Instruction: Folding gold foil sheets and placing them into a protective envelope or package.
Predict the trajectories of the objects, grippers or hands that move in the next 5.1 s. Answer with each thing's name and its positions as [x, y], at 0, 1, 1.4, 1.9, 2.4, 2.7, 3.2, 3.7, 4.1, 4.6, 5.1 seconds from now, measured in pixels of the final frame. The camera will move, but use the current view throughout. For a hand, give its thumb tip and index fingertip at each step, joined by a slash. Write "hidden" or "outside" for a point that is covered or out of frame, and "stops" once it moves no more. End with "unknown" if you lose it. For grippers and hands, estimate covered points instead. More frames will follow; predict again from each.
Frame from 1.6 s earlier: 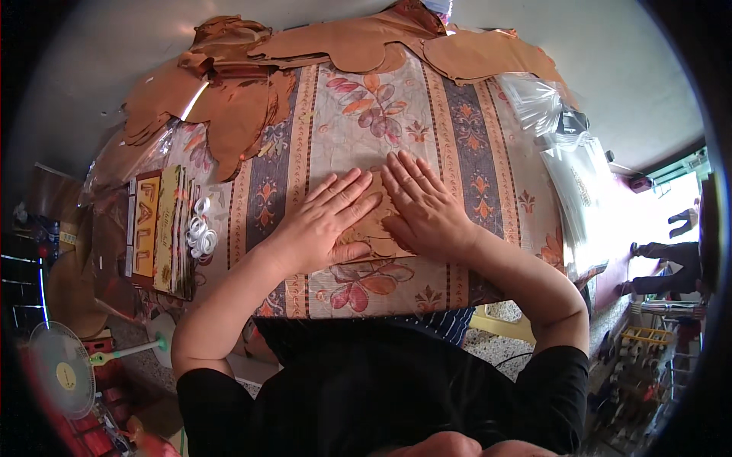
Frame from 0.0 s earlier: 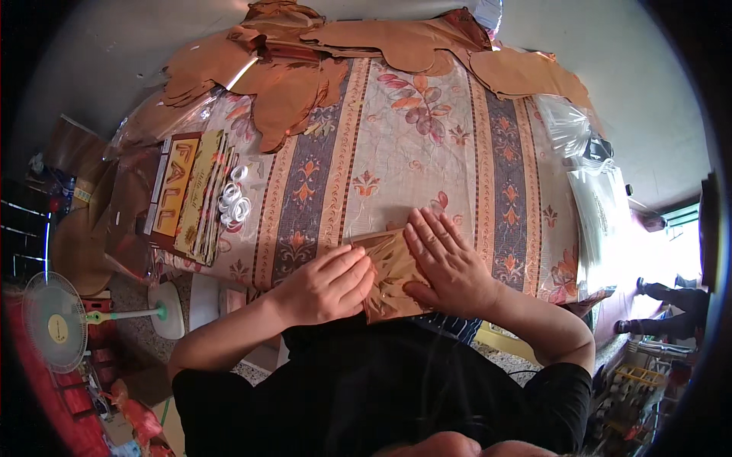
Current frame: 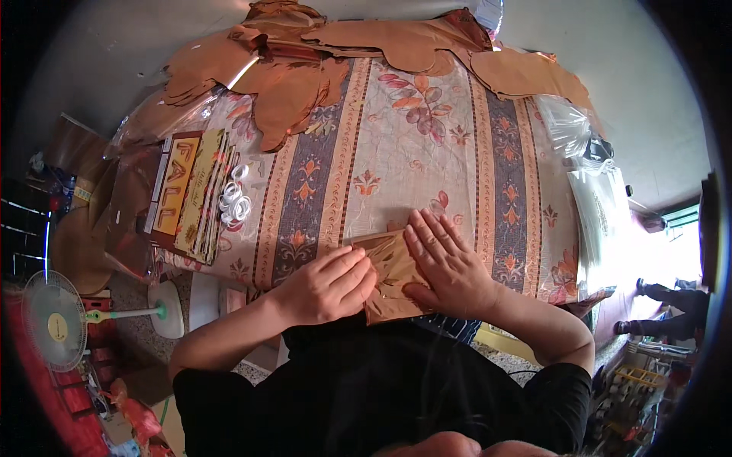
folded gold foil sheet: [389, 275] [368, 137] [395, 165] [367, 122] [394, 127] [393, 136] [405, 148] [425, 156] [425, 158] [425, 160] [436, 150]
printed FALL card with plain back: [185, 190] [185, 190] [185, 190] [185, 190] [185, 190] [185, 190] [185, 190] [185, 190] [181, 195] [184, 193] [156, 152]
left hand: [368, 301]/[371, 270] [335, 159]/[340, 163] [363, 170]/[361, 174] [328, 150]/[336, 154] [363, 164]/[371, 164] [364, 175]/[371, 176] [323, 194]/[328, 184] [223, 168]/[215, 167] [237, 149]/[222, 136] [207, 129]/[196, 118] [105, 126]/[104, 126]
right hand: [408, 285]/[412, 226] [397, 295]/[378, 255] [401, 104]/[404, 94] [480, 295]/[460, 281] [430, 155]/[416, 159] [426, 152]/[417, 158] [438, 159]/[431, 165] [454, 169]/[447, 178] [455, 172]/[447, 178] [454, 173]/[446, 177] [473, 162]/[466, 169]

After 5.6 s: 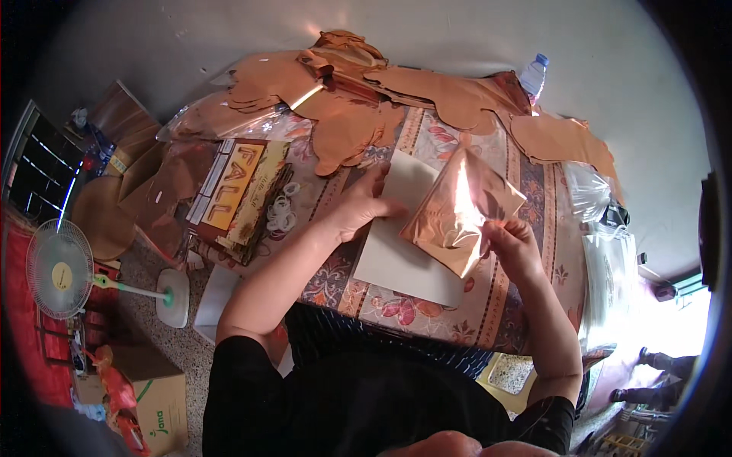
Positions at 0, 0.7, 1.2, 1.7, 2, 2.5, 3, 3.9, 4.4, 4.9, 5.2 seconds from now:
folded gold foil sheet: [462, 210] [444, 225] [445, 225] [444, 223] [449, 216] [500, 184] [469, 207] [461, 244] [457, 247] stops
printed FALL card with plain back: [409, 233] [416, 248] stops
small white ribbon coil: hidden hidden hidden hidden [369, 187] [416, 247] [427, 250] hidden hidden hidden hidden
left hand: [405, 197]/[402, 172] [377, 219]/[379, 206] [348, 250]/[344, 252] [297, 183]/[293, 184] [354, 184]/[359, 182] [405, 251]/[412, 247] [386, 277]/[393, 246] [442, 273]/[452, 230] [440, 277]/[450, 227] [432, 287]/[440, 217] [456, 283]/[462, 230]
right hand: [489, 225]/[482, 230] [469, 234]/[467, 236] [471, 237]/[469, 240] [470, 234]/[468, 238] [480, 225]/[476, 234] [522, 199]/[515, 208] [498, 213]/[496, 224] [480, 244]/[489, 253] [461, 255]/[472, 210] unknown

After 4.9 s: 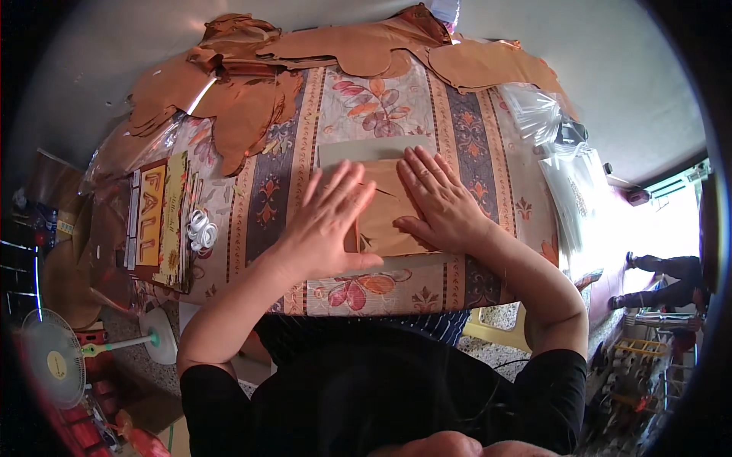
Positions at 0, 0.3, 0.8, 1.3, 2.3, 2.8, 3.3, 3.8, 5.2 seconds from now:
folded gold foil sheet: [393, 210] [393, 211] [395, 207] [393, 210] [448, 189] [436, 171] stops
printed FALL card with plain back: [379, 206] [379, 206] [379, 206] [379, 206] [436, 187] stops
clear plastic bag: hidden hidden hidden hidden hidden hidden [579, 202] [585, 192] [517, 160]
left hand: [380, 258]/[367, 180] [405, 247]/[396, 187] stops

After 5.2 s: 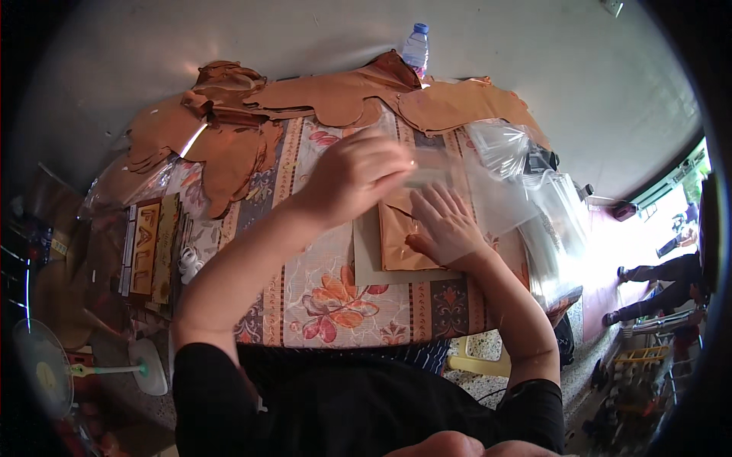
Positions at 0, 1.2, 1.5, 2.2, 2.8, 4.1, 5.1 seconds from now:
clear plastic bag: [471, 194] [268, 246] stops
left hand: [405, 177]/[404, 172] [313, 294]/[315, 268] [350, 198]/[350, 188] [329, 234]/[321, 228] [317, 234]/[312, 218] [330, 241]/[330, 222] [329, 273]/[333, 243]

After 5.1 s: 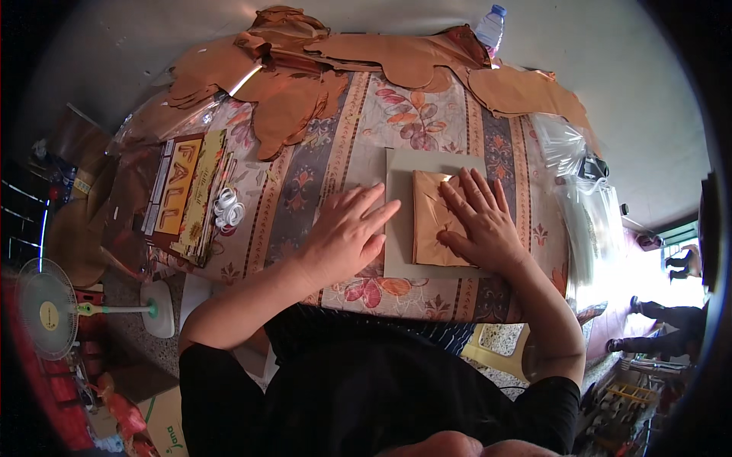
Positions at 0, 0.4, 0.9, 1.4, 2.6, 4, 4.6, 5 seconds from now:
left hand: [381, 235]/[392, 205] [373, 243]/[374, 239] [396, 246]/[401, 242] [392, 202]/[400, 200] [419, 239]/[412, 167] [430, 207]/[435, 158] [462, 178]/[461, 175] [466, 178]/[462, 174]

